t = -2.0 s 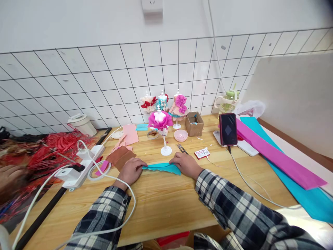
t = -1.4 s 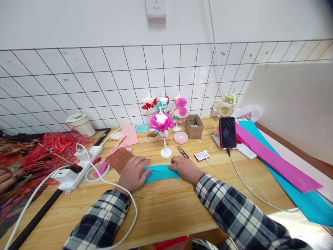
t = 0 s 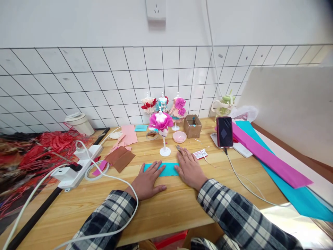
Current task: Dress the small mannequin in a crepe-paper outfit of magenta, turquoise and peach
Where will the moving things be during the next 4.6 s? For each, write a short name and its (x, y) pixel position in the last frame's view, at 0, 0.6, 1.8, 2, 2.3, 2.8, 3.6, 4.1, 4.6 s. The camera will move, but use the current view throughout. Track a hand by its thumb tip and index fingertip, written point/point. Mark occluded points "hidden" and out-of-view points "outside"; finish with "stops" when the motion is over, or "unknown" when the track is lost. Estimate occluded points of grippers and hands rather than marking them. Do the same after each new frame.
turquoise crepe paper piece: (164, 169) (159, 171) (154, 172) (160, 171) (173, 173) (168, 159) (167, 147) (167, 149) (167, 150)
small mannequin with magenta ruffle: (162, 128) (162, 128) (162, 128) (162, 128) (159, 127) (165, 138) (169, 133) (168, 135) (164, 134)
left hand: (165, 188)/(167, 167) (156, 185)/(156, 166) (152, 166)/(151, 168) (154, 160)/(153, 155) (165, 135)/(163, 129) (170, 142)/(171, 144) (163, 144)/(168, 150) (161, 140)/(161, 155) (157, 137)/(159, 150)
right hand: (175, 167)/(176, 153) (166, 179)/(163, 165) (155, 168)/(154, 164) (163, 168)/(162, 167) (176, 167)/(171, 165) (168, 147)/(168, 147) (170, 137)/(172, 140) (168, 140)/(170, 143) (174, 143)/(177, 146)

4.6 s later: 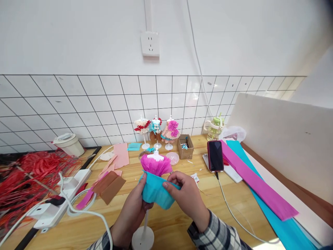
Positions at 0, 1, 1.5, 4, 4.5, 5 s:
turquoise crepe paper piece: (158, 191) (159, 194) (155, 202) (153, 247) (155, 191) (150, 191)
small mannequin with magenta ruffle: (156, 167) (152, 170) (139, 179) (137, 220) (156, 173) (152, 174)
left hand: (147, 175)/(149, 188) (148, 179)/(149, 194) (148, 191)/(148, 205) (178, 235)/outside (140, 183)/(151, 175) (148, 183)/(153, 175)
right hand: (164, 184)/(167, 185) (163, 182)/(162, 181) (160, 190)/(157, 187) (158, 244)/(143, 231) (157, 184)/(154, 168) unknown

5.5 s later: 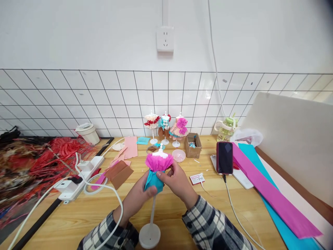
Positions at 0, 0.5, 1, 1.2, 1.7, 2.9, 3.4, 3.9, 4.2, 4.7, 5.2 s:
turquoise crepe paper piece: (154, 182) (152, 183) (157, 187) (156, 191) (158, 189) (159, 186) (152, 191) (149, 184) (151, 191) (154, 198) (142, 187)
small mannequin with magenta ruffle: (158, 167) (161, 170) (161, 171) (161, 174) (163, 172) (161, 170) (158, 174) (157, 173) (161, 178) (163, 181) (153, 196)
left hand: (156, 182)/(161, 169) (157, 176)/(158, 170) (153, 176)/(150, 175) (153, 179)/(151, 178) (156, 179)/(157, 178) (158, 184)/(157, 180) (160, 183)/(160, 178) (157, 182)/(158, 178) (161, 187)/(162, 186) (164, 192)/(164, 194) (145, 195)/(153, 186)
right hand: (157, 173)/(162, 163) (158, 176)/(163, 162) (159, 176)/(164, 163) (156, 180)/(164, 166) (158, 177)/(167, 167) (162, 178)/(168, 161) (156, 182)/(166, 161) (157, 182)/(162, 176) (161, 175)/(166, 171) (161, 180)/(166, 169) (179, 178)/(175, 167)

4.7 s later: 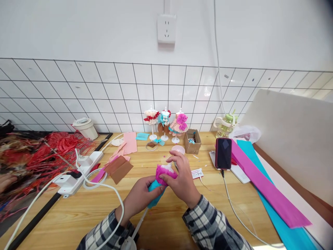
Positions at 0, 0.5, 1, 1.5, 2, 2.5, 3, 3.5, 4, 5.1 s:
turquoise crepe paper piece: (155, 192) (144, 181) (139, 178) (152, 188) (155, 168) (151, 166) stops
small mannequin with magenta ruffle: (163, 176) (154, 190) (150, 169) (161, 180) (163, 172) (159, 167) stops
long white tape strip: hidden hidden hidden hidden hidden hidden hidden hidden (236, 207) (185, 183)
left hand: (165, 186)/(164, 188) (146, 190)/(154, 181) (147, 180)/(145, 162) (159, 186)/(157, 182) (160, 170)/(159, 165) (152, 164)/(151, 161) (161, 190)/(166, 189) (170, 201)/(174, 201) (166, 193)/(169, 195) (177, 206)/(178, 200)
right hand: (162, 175)/(167, 164) (179, 172)/(175, 162) (175, 187)/(170, 164) (164, 191)/(155, 183) (170, 178)/(168, 168) (187, 199)/(180, 191) (209, 192)/(210, 183) (235, 208)/(233, 203) (249, 217)/(249, 219) (177, 192)/(181, 199)

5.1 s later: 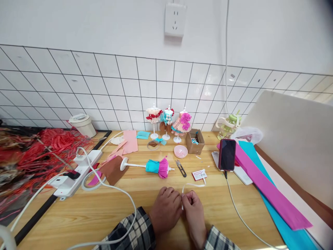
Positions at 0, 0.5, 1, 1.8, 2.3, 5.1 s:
long white tape strip: (189, 185) (195, 183) (191, 187) (176, 197) (178, 193) (245, 231)
left hand: (182, 208)/(182, 202) (176, 198)/(177, 193) (177, 198)/(179, 199) (169, 197)/(169, 199) (174, 207)/(176, 196) (169, 197)/(171, 177)
right hand: (181, 193)/(185, 201) (193, 189)/(194, 194) unknown

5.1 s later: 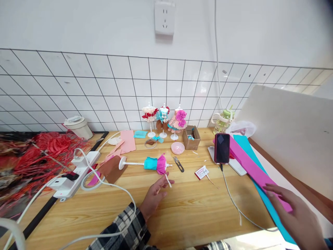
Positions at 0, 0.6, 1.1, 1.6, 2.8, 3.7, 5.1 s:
short white tape piece: (168, 181) (148, 168) (156, 171) (157, 173) (155, 176) (155, 176) (156, 179)
left hand: (167, 192)/(169, 173) (137, 182)/(148, 162) (154, 178)/(156, 169) (156, 177)/(159, 174) (155, 179)/(157, 182) stops

